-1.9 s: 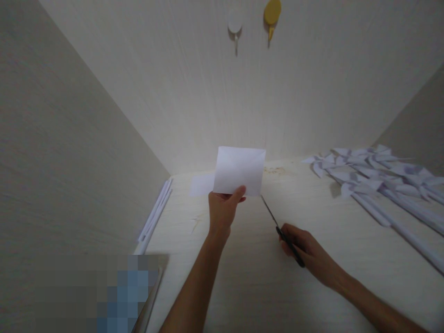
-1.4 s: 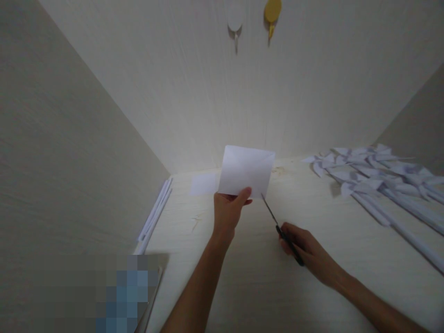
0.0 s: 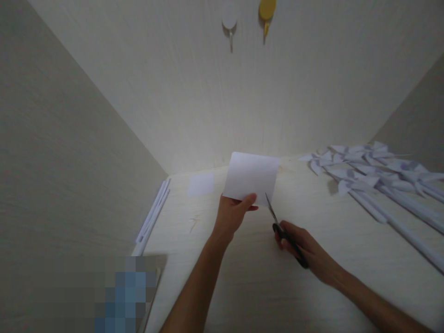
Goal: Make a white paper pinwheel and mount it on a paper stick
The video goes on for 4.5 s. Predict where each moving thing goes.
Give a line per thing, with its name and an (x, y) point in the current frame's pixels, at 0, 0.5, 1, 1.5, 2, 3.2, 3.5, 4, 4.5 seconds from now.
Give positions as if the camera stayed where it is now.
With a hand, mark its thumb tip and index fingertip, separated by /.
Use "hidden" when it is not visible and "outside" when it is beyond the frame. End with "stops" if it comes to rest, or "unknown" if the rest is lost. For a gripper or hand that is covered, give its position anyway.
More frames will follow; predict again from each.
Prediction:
creased white paper square: (251, 178) (252, 177) (254, 177) (253, 177) (253, 177) (252, 178) (256, 180) (265, 185) (263, 185)
left hand: (257, 194)/(253, 182) (258, 195)/(253, 182) (258, 195)/(254, 182) (258, 195)/(252, 181) (258, 195)/(252, 181) (257, 195)/(254, 184) (260, 198)/(257, 187) (268, 203)/(264, 198) (266, 203)/(262, 196)
right hand: (278, 238)/(280, 245) (278, 240)/(279, 244) (277, 239)/(281, 245) (277, 238)/(285, 247) (278, 239)/(289, 249) stops

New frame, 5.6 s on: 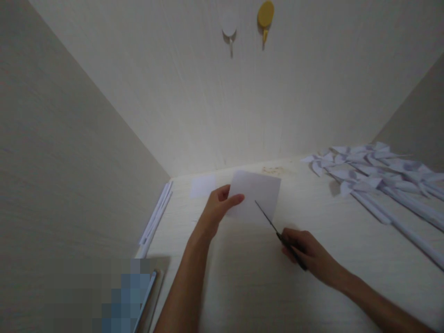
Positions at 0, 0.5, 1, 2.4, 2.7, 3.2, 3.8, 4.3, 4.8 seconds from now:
creased white paper square: (254, 196) (239, 221) (227, 185) (248, 188) (241, 182) (242, 183) stops
black-handled scissors: (280, 236) (277, 250) (282, 233) (284, 230) (281, 236) stops
left hand: (245, 198)/(246, 192) (238, 217)/(238, 200) (223, 184)/(223, 187) (250, 193)/(248, 192) (243, 189)/(241, 188) (244, 189)/(242, 188) stops
right hand: (279, 245)/(294, 256) (280, 265)/(296, 265) (282, 244)/(287, 251) (282, 236)/(286, 247) (279, 243)/(286, 253) stops

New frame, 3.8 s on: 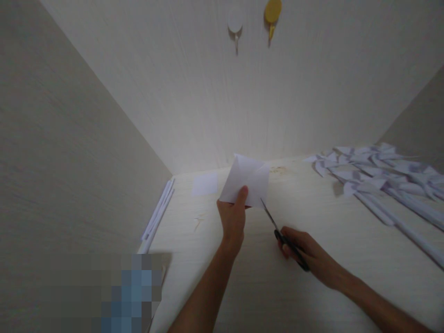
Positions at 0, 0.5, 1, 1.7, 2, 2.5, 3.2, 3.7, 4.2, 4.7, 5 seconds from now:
creased white paper square: (246, 182) (246, 182) (247, 182) (248, 183) (247, 183) (247, 183) (247, 183) (251, 184) (257, 187) stops
left hand: (247, 188)/(246, 189) (248, 188)/(247, 189) (248, 189)/(246, 188) (248, 189)/(247, 190) (248, 190)/(247, 190) (248, 189)/(247, 191) (247, 189)/(246, 188) (250, 191)/(250, 192) (255, 193)/(254, 194) stops

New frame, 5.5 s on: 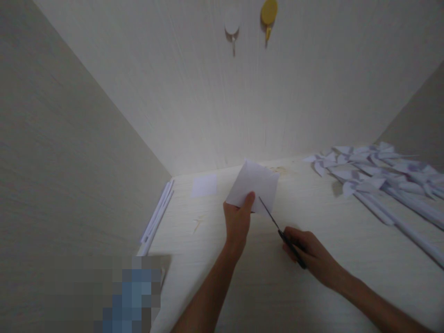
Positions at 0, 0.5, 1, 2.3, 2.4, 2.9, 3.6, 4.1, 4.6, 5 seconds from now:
creased white paper square: (253, 187) (258, 188) (264, 191) (263, 189) (263, 190) (243, 207) (239, 181) (239, 178) (235, 177) (244, 180)
black-handled scissors: (281, 233) (283, 232) (285, 232) (284, 231) (284, 231) (284, 247) (281, 233) stops
left hand: (254, 193)/(252, 196) (257, 195)/(257, 197) (261, 197)/(261, 202) (262, 198)/(260, 199) (260, 199)/(256, 196) (242, 207)/(242, 198) (244, 188)/(240, 182) (246, 189)/(239, 179) (243, 188)/(235, 179) (250, 192)/(243, 181)
right hand: (280, 242)/(294, 254) (281, 241)/(294, 253) (281, 241)/(293, 252) (282, 239)/(295, 252) (282, 239)/(295, 252) (279, 253)/(296, 259) (280, 243)/(284, 250) stops

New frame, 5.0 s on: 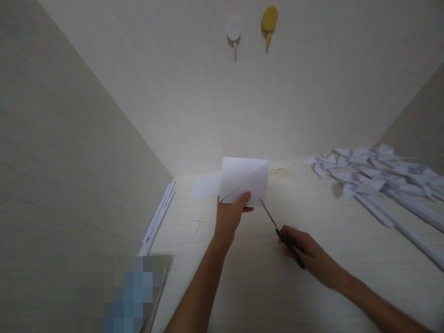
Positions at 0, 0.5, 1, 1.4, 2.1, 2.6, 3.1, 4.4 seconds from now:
creased white paper square: (244, 181) (247, 183) (248, 183) (249, 183) (248, 183) (256, 188) (254, 188) (263, 193)
left hand: (250, 193)/(244, 183) (253, 195)/(248, 185) (254, 195)/(251, 187) (253, 195)/(251, 188) (254, 196)/(251, 191) (259, 200)/(257, 196) (258, 201)/(257, 197) (265, 206)/(260, 200)

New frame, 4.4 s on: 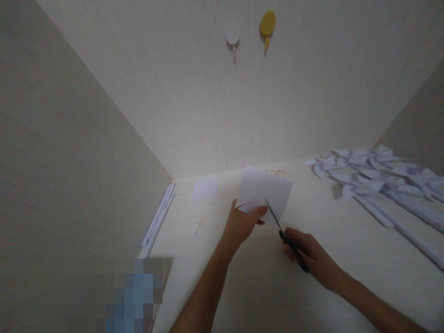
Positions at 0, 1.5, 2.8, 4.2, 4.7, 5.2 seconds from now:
creased white paper square: (264, 194) (227, 187) (260, 203) (260, 204) (262, 201) (256, 200)
black-handled scissors: (284, 236) (276, 233) (292, 193) stops
left hand: (266, 208)/(261, 202) (232, 195)/(226, 188) (249, 205)/(251, 203) (239, 198)/(238, 200) (240, 198)/(250, 199) (267, 212)/(267, 207)
right hand: (281, 245)/(293, 254) (281, 245)/(285, 251) (272, 200)/(277, 197) (271, 199)/(281, 204) (274, 198)/(282, 202) (271, 199)/(279, 201)

